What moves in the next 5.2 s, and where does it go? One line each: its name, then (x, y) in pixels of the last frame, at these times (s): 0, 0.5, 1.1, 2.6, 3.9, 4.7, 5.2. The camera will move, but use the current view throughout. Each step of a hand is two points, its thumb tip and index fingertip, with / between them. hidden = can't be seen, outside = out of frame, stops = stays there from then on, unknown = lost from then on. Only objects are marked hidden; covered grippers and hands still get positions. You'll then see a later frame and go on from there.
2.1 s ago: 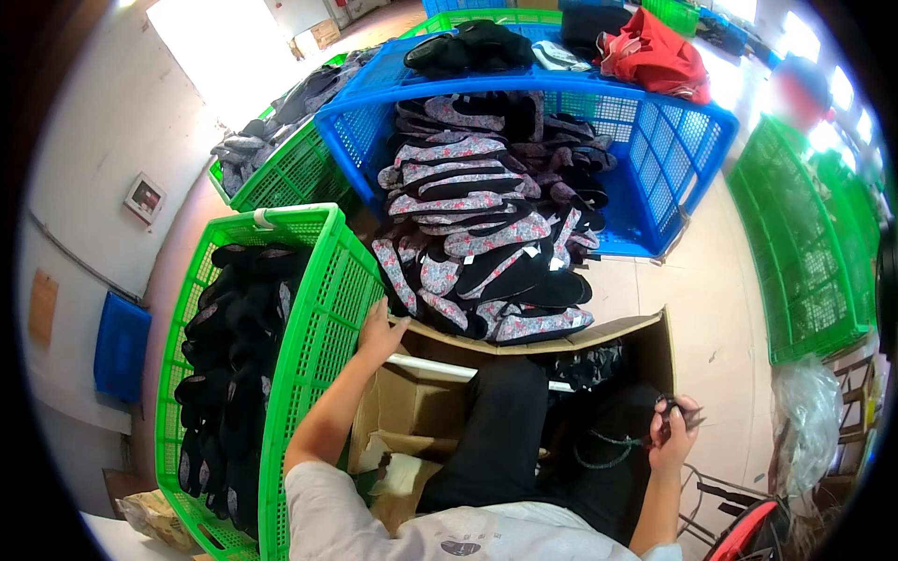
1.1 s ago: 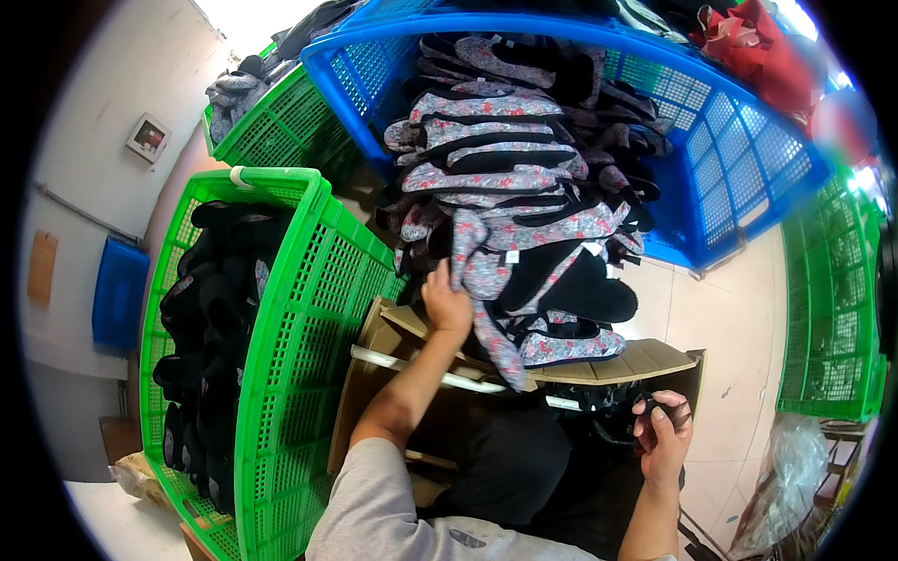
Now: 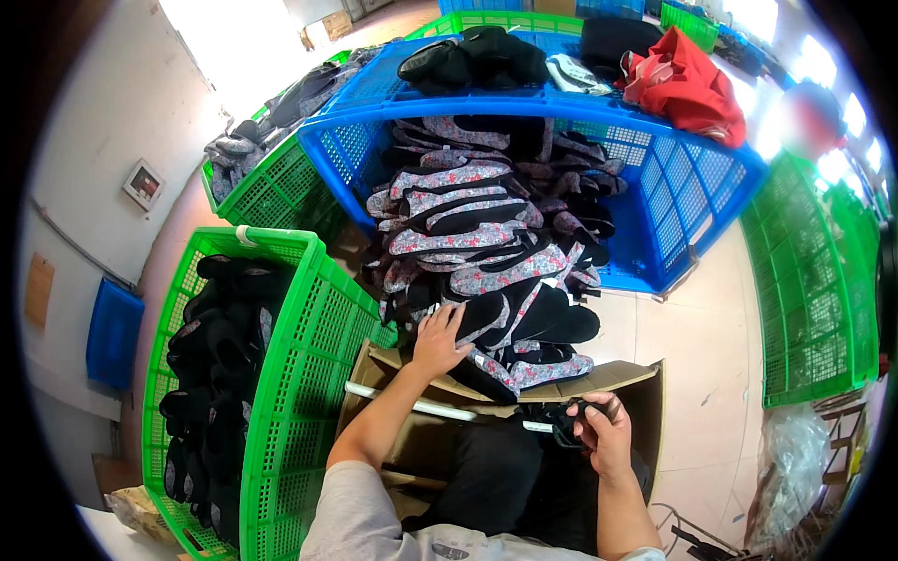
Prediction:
black-handled scissors: (591, 412) (589, 412) (599, 414) (589, 409) (597, 402) (592, 392) (594, 394)
floral slipper with black sole: (474, 317) (503, 338) stops
left hand: (468, 345)/(463, 304) (523, 310)/(540, 262) (512, 122)/(515, 97) (501, 122)/(516, 98) (319, 135)/(308, 119) (317, 147)/(305, 152) (322, 160)/(304, 164)
right hand: (591, 408)/(588, 398) (582, 411)/(580, 400) (590, 413)/(589, 403) (585, 408)/(580, 397) (593, 402)/(588, 391) (588, 390)/(587, 383) (593, 394)/(591, 385)

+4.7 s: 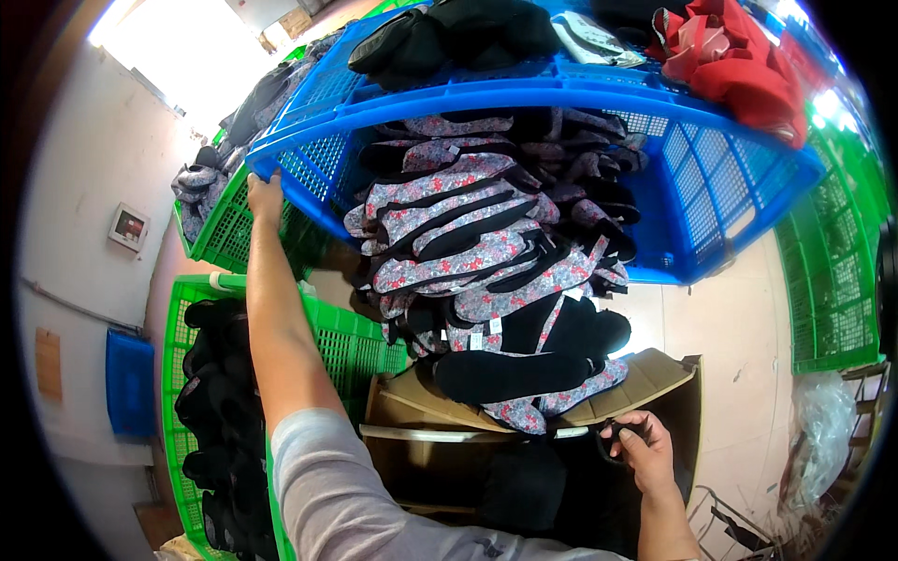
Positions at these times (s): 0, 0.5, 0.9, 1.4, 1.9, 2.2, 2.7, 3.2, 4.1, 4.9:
black-handled scissors: (627, 432) (630, 438) (635, 440) (603, 456) (572, 451) (568, 446) (566, 443) (565, 446) (563, 440) (553, 442)
large blue plastic crate: (540, 143) (535, 139) (536, 140) (520, 145) (498, 147) (513, 148) (506, 146) stops
left hand: (276, 169)/(265, 177) (282, 184)/(264, 192) (283, 197)/(264, 203) (283, 219)/(262, 225) (281, 247)/(268, 240) (360, 309)/(356, 309) (362, 315)/(357, 304) (377, 332)/(372, 328) (391, 355)/(381, 352) (384, 327)/(382, 324)
right hand: (623, 431)/(621, 422) (629, 439)/(626, 427) (634, 441)/(631, 428) (600, 455)/(597, 440) (568, 449)/(566, 436) (564, 446)/(562, 436) (561, 446)/(558, 434) (561, 446)/(560, 434) (561, 442)/(560, 430) (550, 442)/(549, 431)

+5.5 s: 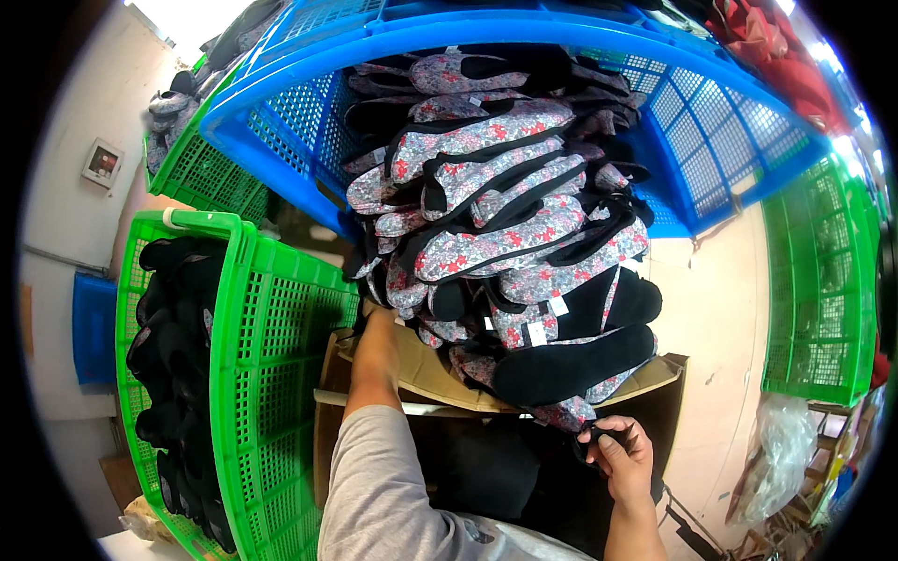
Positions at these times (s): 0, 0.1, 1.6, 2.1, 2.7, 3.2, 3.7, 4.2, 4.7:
black-handled scissors: (606, 436) (606, 436) (605, 447) (610, 450) (612, 446) (612, 456) (615, 455) (622, 468) (612, 469)
large blue plastic crate: (519, 87) (519, 87) (519, 87) (519, 87) (519, 87) (546, 94) (540, 97) (536, 98) (545, 101)
floral slipper with black sole: hidden hidden (387, 322) (405, 357) (631, 266) (576, 297) stops
left hand: (388, 282)/(377, 280) (387, 281)/(377, 280) (392, 295)/(389, 280) (403, 331)/(390, 310) (586, 325)/(604, 296) (699, 86)/(718, 46) (676, 66)/(678, 46) (676, 67)/(674, 50) (679, 85)/(677, 71)
right hand: (603, 438)/(601, 425) (603, 438)/(601, 425) (601, 448)/(598, 436) (604, 453)/(601, 439) (603, 451)/(601, 436) (602, 459)/(599, 443) (604, 457)/(604, 444) (604, 469)/(605, 457) (599, 471)/(598, 459)

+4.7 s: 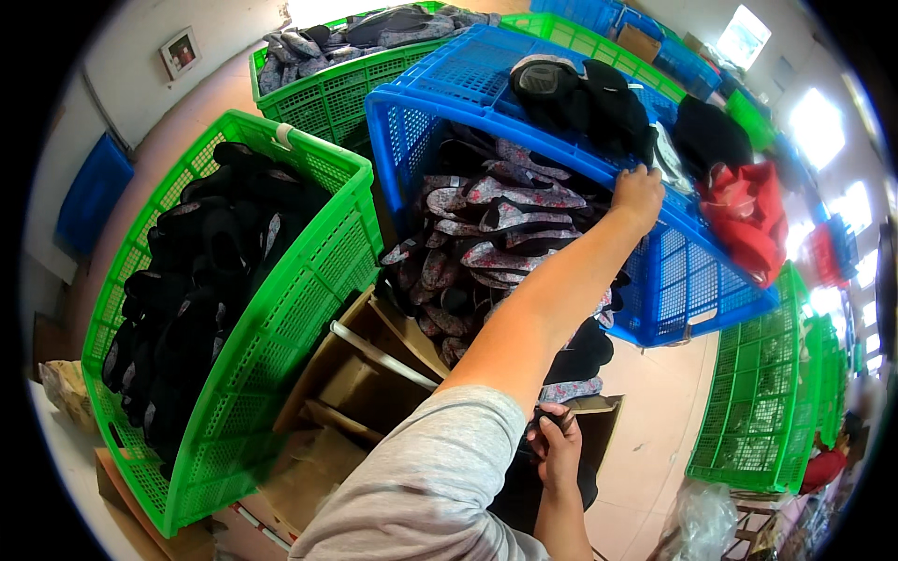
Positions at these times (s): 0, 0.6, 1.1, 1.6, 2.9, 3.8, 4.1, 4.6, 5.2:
black-handled scissors: (554, 419) (553, 424) (564, 434) (564, 434) (554, 433) (565, 439) (567, 437) (548, 448) (514, 454)
bunch of floral slippers: hidden hidden hidden (397, 281) (402, 274) (400, 270) (407, 268) (565, 318) (556, 333)
floral slipper with black trim: hidden hidden hidden hidden hidden hidden hidden (510, 267) (499, 282)
left hand: (650, 201)/(652, 193) (659, 204)/(662, 193) (424, 218)/(428, 207) (390, 270)/(373, 246) (393, 275)/(387, 251) (335, 288)/(328, 259) (314, 302)/(309, 256) (494, 331)/(511, 321) (494, 307)/(484, 286)
right hand: (544, 420)/(545, 409) (544, 422)/(545, 412) (558, 433)/(560, 423) (561, 433)/(563, 423) (549, 431)/(547, 423) (560, 437)/(561, 424) (561, 439)/(562, 425) (541, 448)/(543, 435) (509, 454)/(509, 443)

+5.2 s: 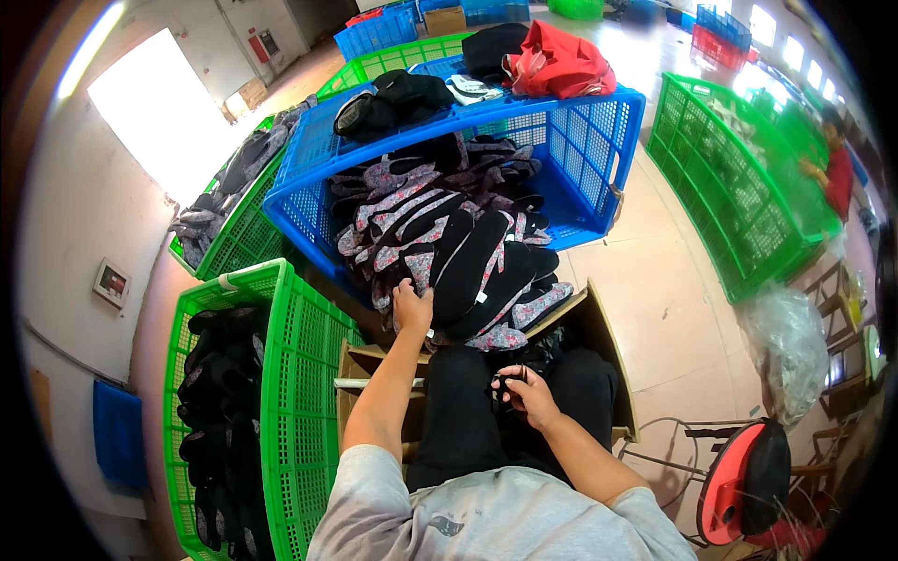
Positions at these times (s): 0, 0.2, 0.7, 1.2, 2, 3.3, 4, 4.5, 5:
black-handled scissors: (512, 379) (510, 381) (509, 404) (508, 425) hidden hidden hidden hidden hidden
floral slipper with black trim: (418, 269) (417, 280) (404, 368) (456, 442) (459, 473) (459, 474) (463, 476) (455, 479) (465, 475)
floral slipper with black sole: hidden hidden hidden hidden (528, 392) (516, 399) (480, 281) stops
left hand: (427, 288)/(411, 280) (421, 295)/(407, 289) (410, 373)/(406, 354) (469, 472)/(472, 440) (504, 392)/(503, 381) (519, 405)/(512, 398) (476, 324)/(480, 294) (487, 332)/(493, 297) (506, 357)/(519, 324)
right hand: (508, 381)/(502, 373) (506, 384)/(501, 376) (504, 405)/(498, 400) (496, 429)/(489, 419) (501, 467)/(490, 454) stops

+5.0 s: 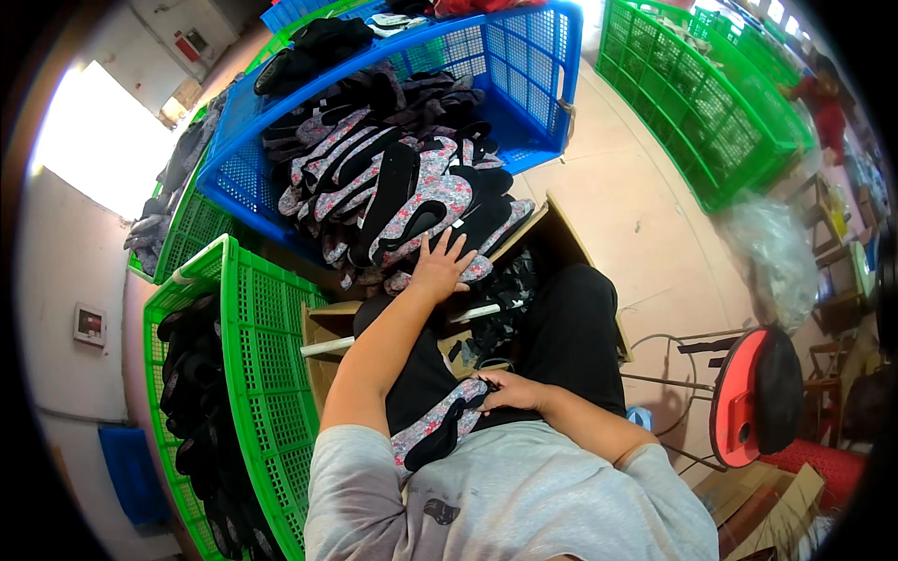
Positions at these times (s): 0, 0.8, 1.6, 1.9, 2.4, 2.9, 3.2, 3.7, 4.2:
black-handled scissors: hidden (498, 355) (503, 347) (505, 336) (505, 331) (532, 315) (502, 345) (481, 361) (470, 360)
floral slipper with black trim: (441, 425) (428, 411) (441, 419) (442, 416) (442, 416) (444, 414) (441, 414) stops
left hand: (466, 288)/(474, 251) (437, 349)/(440, 328) (453, 373)/(458, 357) (458, 372)/(461, 358) (453, 356)/(451, 356) (449, 353)/(452, 356) (452, 352)/(456, 356) (454, 352)/(455, 355) (450, 344)/(450, 345)
right hand: (480, 409)/(463, 396) (478, 365)/(473, 363) (490, 355)/(488, 347) (493, 342)/(490, 337) (488, 339)/(489, 335) (520, 322)/(510, 312) (490, 351)/(480, 351) (480, 365)/(476, 359) (474, 366)/(476, 363)

